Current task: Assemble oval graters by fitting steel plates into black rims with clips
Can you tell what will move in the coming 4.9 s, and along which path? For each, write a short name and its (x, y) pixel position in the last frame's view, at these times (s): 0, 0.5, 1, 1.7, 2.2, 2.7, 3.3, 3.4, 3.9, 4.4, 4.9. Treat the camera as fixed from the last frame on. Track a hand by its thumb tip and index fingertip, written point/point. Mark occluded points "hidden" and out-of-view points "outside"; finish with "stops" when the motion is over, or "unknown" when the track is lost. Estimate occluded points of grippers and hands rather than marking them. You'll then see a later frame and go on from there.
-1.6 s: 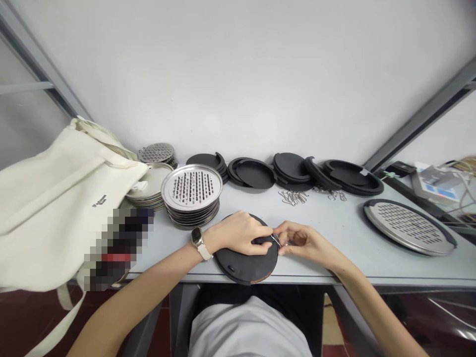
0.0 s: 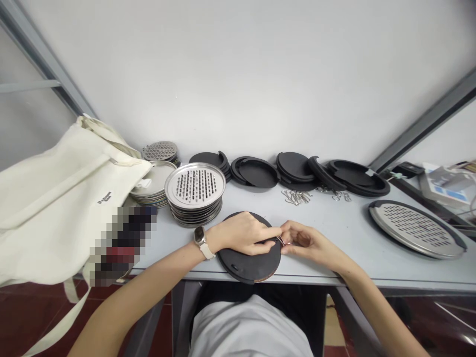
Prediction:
right hand: (282, 250)/(283, 242) (283, 249)/(276, 234) (283, 250)/(286, 242) (283, 251)/(280, 237) (281, 252)/(277, 235) (280, 252)/(282, 240) (280, 252)/(282, 241) (280, 251)/(282, 242) (279, 251)/(282, 241) (280, 252)/(282, 241) (280, 253)/(278, 238)

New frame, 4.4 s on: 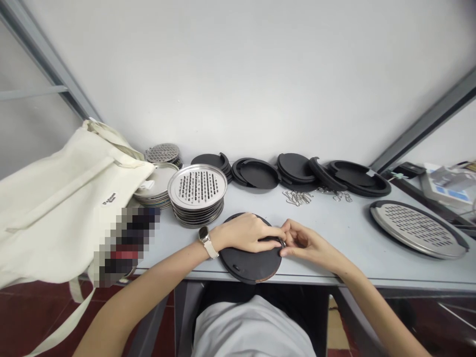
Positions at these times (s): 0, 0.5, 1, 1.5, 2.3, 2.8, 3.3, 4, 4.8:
left hand: (277, 245)/(283, 240) (276, 243)/(281, 240) (273, 236)/(279, 233) (273, 234)/(277, 233) (278, 249)/(273, 237) (279, 248)/(279, 234) (278, 244)/(273, 231) stops
right hand: (282, 251)/(284, 240) (282, 252)/(280, 237) (281, 243)/(286, 244) (284, 241)/(289, 246) (281, 241)/(289, 250) (281, 238)/(290, 245) (282, 237)/(285, 240) (283, 235)/(290, 242) (282, 231)/(293, 244)

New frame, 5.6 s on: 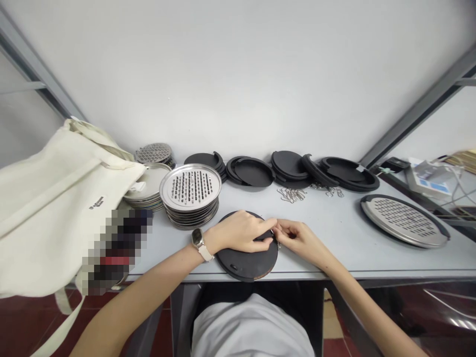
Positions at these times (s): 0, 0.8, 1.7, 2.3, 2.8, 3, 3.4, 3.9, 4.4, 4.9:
left hand: (269, 240)/(268, 230) (269, 241)/(269, 234) (270, 241)/(269, 234) (270, 241)/(264, 232) (266, 240)/(262, 236) stops
right hand: (273, 230)/(285, 239) (274, 231)/(284, 241) (274, 230)/(280, 244) (273, 230)/(282, 244) (273, 232)/(281, 246) (274, 231)/(279, 245) (274, 232)/(281, 245) (275, 233)/(276, 243) (274, 233)/(276, 243) (274, 233)/(271, 241)

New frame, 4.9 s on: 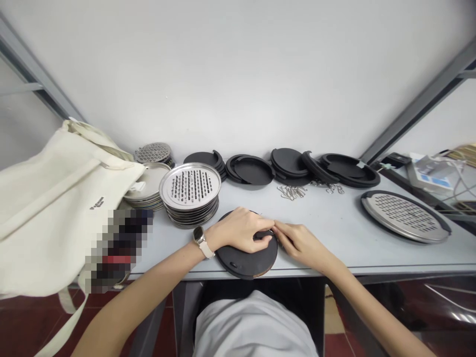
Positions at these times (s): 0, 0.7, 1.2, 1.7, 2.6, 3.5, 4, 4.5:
small metal clip: (273, 231) (273, 230) (273, 230) (274, 227) (274, 220) (271, 221) stops
right hand: (275, 231)/(272, 238) (275, 230)/(273, 239) (275, 232)/(276, 241) (276, 230)/(281, 243) (275, 219)/(283, 231) (271, 221)/(276, 232) (271, 223)/(279, 235) (271, 224)/(277, 236)

